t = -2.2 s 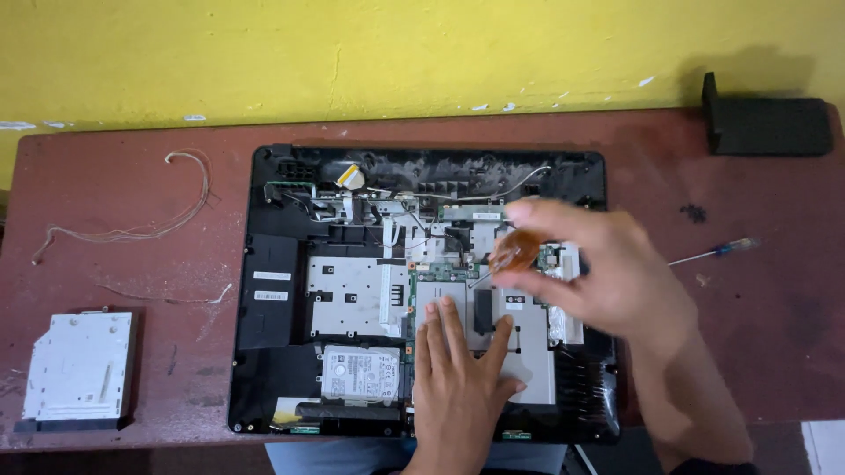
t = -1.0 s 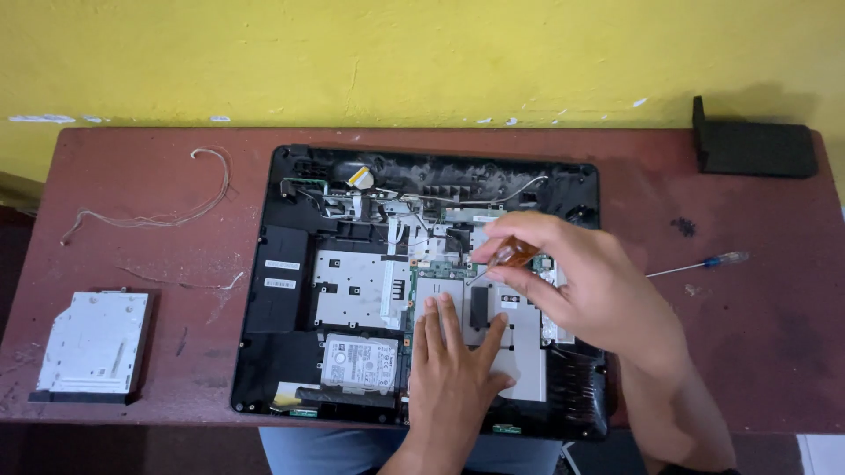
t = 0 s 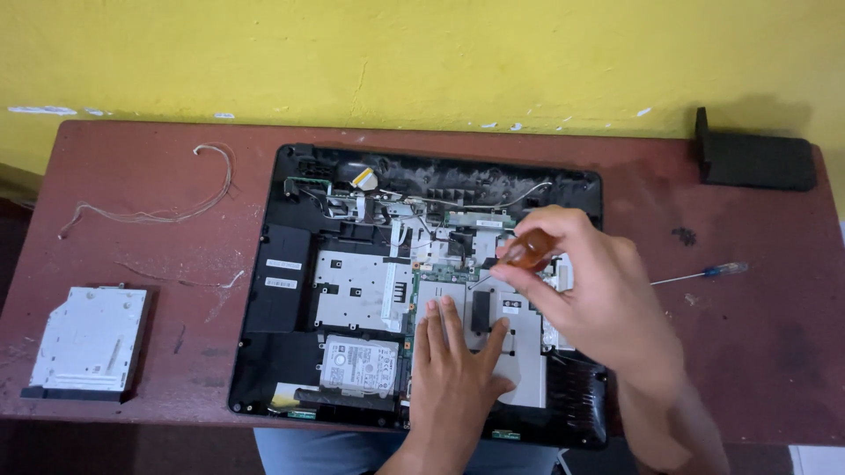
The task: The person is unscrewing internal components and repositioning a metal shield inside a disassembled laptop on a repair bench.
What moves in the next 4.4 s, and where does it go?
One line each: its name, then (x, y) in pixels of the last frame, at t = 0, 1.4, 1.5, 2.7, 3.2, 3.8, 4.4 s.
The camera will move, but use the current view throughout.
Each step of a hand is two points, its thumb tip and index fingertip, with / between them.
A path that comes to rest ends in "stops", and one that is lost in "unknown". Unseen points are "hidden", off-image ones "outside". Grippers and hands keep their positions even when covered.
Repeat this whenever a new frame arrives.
orange-handled screwdriver: (519, 256) (521, 264) (515, 273) (500, 252) (502, 265) (515, 272) (524, 264)
right hand: (496, 274)/(524, 235) (503, 284)/(511, 248) (482, 292)/(507, 252) (485, 275)/(490, 215) (480, 272)/(489, 234) (486, 288)/(508, 267) (514, 278)/(504, 231)

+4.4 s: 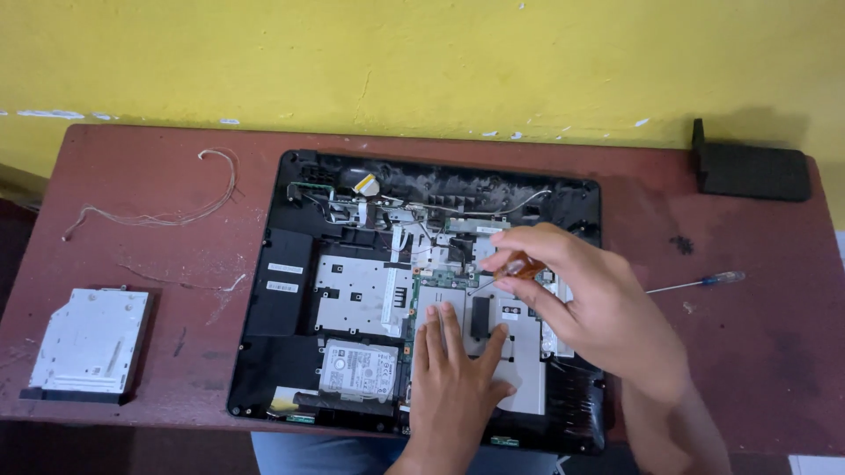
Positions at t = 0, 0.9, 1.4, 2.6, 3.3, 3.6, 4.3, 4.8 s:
orange-handled screwdriver: (515, 270) (505, 277) (512, 273) (502, 305) (525, 292) (516, 298) (506, 252) (507, 283)
left hand: (510, 393)/(503, 325) (511, 394)/(503, 325) (511, 394)/(501, 328) (513, 404)/(497, 328) (485, 402)/(499, 331) (479, 409)/(510, 336) (414, 368)/(452, 330) (413, 366)/(442, 327)
right hand: (505, 284)/(496, 237) (481, 289)/(493, 269) (502, 286)/(501, 231) (506, 316)/(513, 249) (525, 301)/(528, 253) (518, 305)/(502, 285) (524, 271)/(520, 219) (496, 305)/(519, 258)

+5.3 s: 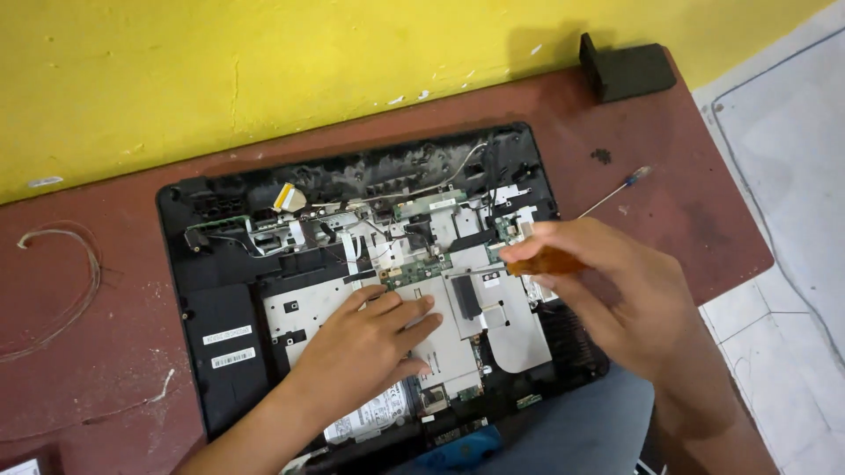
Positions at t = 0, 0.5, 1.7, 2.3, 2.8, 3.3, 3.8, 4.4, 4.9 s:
orange-handled screwdriver: (526, 264) (530, 268) (630, 237) (618, 193) (635, 235) (626, 251) (598, 248) (572, 260) (569, 263)
left hand: (421, 370)/(436, 320) (426, 368)/(435, 322) (415, 357)/(426, 311) (88, 258)/(85, 307) (121, 245)/(91, 301) (130, 248)/(105, 301) (136, 248)/(107, 299) (143, 249)/(116, 297) (145, 250)/(116, 297)
right hand: (547, 276)/(536, 227) (538, 282)/(523, 255) (646, 246)/(707, 195) (653, 186)/(705, 139) (675, 230)/(693, 213) (641, 257)/(719, 219) (615, 255)/(670, 213) (583, 269)/(601, 230) (577, 269)/(592, 233)

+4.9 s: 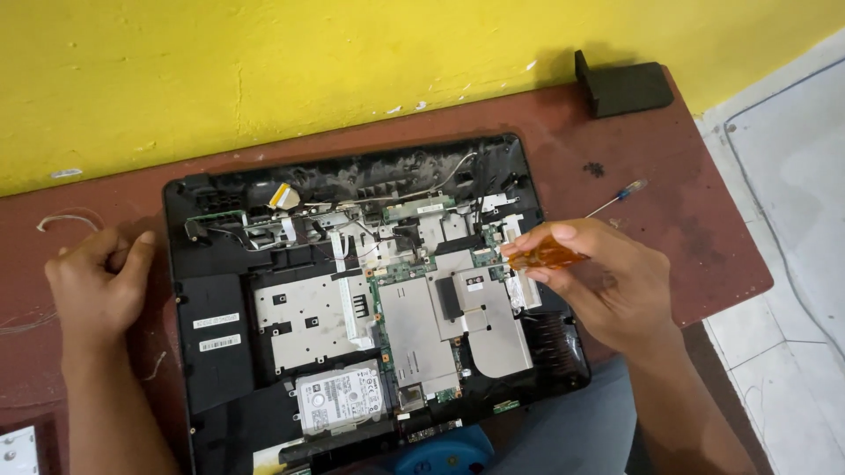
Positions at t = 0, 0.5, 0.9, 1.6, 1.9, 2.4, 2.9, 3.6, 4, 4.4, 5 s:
orange-handled screwdriver: (528, 259) (526, 252) (520, 228) (517, 223) (497, 266) (502, 261) (512, 244) (520, 246) (510, 268) (513, 265) (518, 248)
left hand: (144, 236)/(112, 278) (145, 236)/(118, 278) (143, 238)/(113, 280) (144, 238)/(112, 280) (151, 240)/(120, 279) (152, 239)/(127, 277) (152, 240)/(124, 279) (137, 240)/(106, 282) (134, 240)/(107, 280) (126, 235)/(100, 278) (130, 234)/(112, 271)
right hand: (539, 266)/(547, 229) (539, 259)/(546, 222) (537, 236)/(542, 188) (505, 233)/(529, 183) (514, 277)/(485, 239) (485, 275)/(496, 224) (510, 256)/(510, 215) (531, 258)/(529, 198) (489, 277)/(498, 251) (493, 274)/(514, 224) (505, 263)/(526, 211)

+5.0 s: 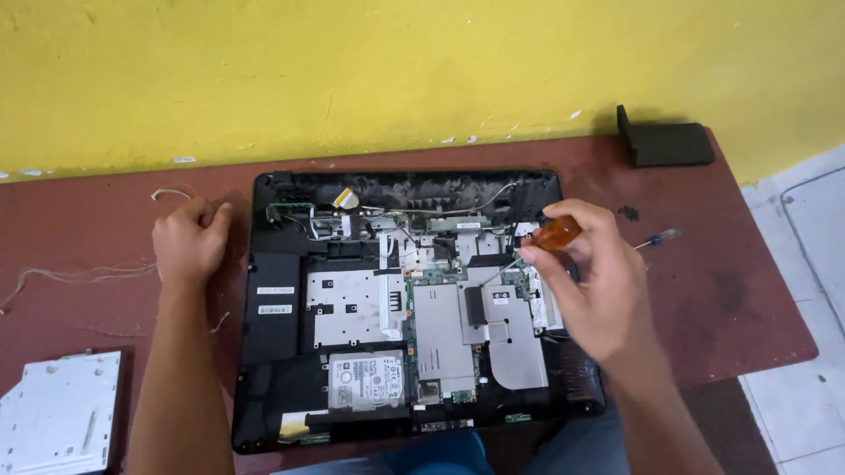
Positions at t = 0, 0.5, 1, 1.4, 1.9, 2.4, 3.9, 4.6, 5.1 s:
orange-handled screwdriver: (541, 241) (545, 235) (561, 240) (565, 237) (560, 241) (541, 247) (552, 242) (539, 242) (540, 245)
left hand: (222, 210)/(203, 236) (226, 214)/(211, 236) (224, 212)/(217, 226) (225, 211)/(217, 222) (225, 207)/(216, 224) (226, 208)/(217, 219) stops
right hand: (528, 252)/(551, 212) (542, 235)/(567, 183) (555, 248)/(582, 207) (557, 243)/(573, 205) (556, 254)/(590, 203) (527, 254)/(543, 212) (533, 250)/(554, 222) (512, 258)/(542, 201) (539, 255)/(536, 212)

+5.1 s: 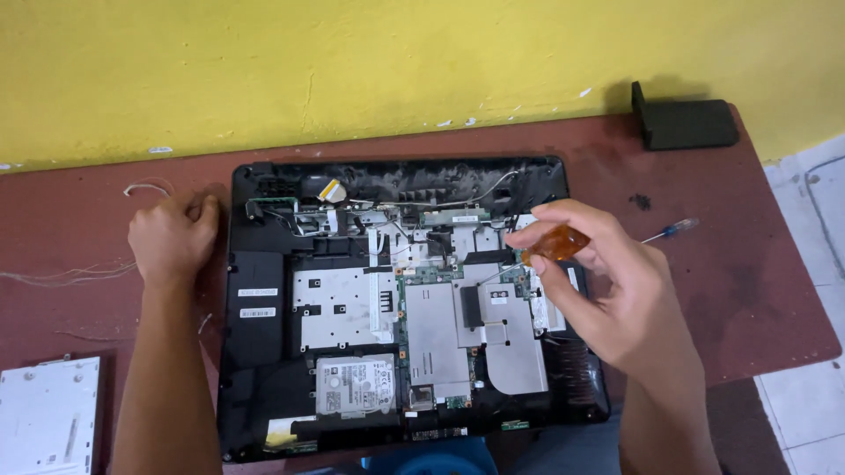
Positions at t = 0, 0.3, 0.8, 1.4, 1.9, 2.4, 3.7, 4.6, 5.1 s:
orange-handled screwdriver: (541, 251) (544, 249) (539, 254) (539, 248) (532, 254) (537, 255) (535, 270) (532, 267) (596, 327)
right hand: (540, 261)/(537, 213) (528, 261)/(550, 225) (529, 260)/(537, 212) (506, 249)/(544, 210) (537, 271)/(560, 203) (518, 261)/(551, 219) (523, 283)/(549, 239) (507, 280)/(545, 237) (597, 337)/(657, 293)

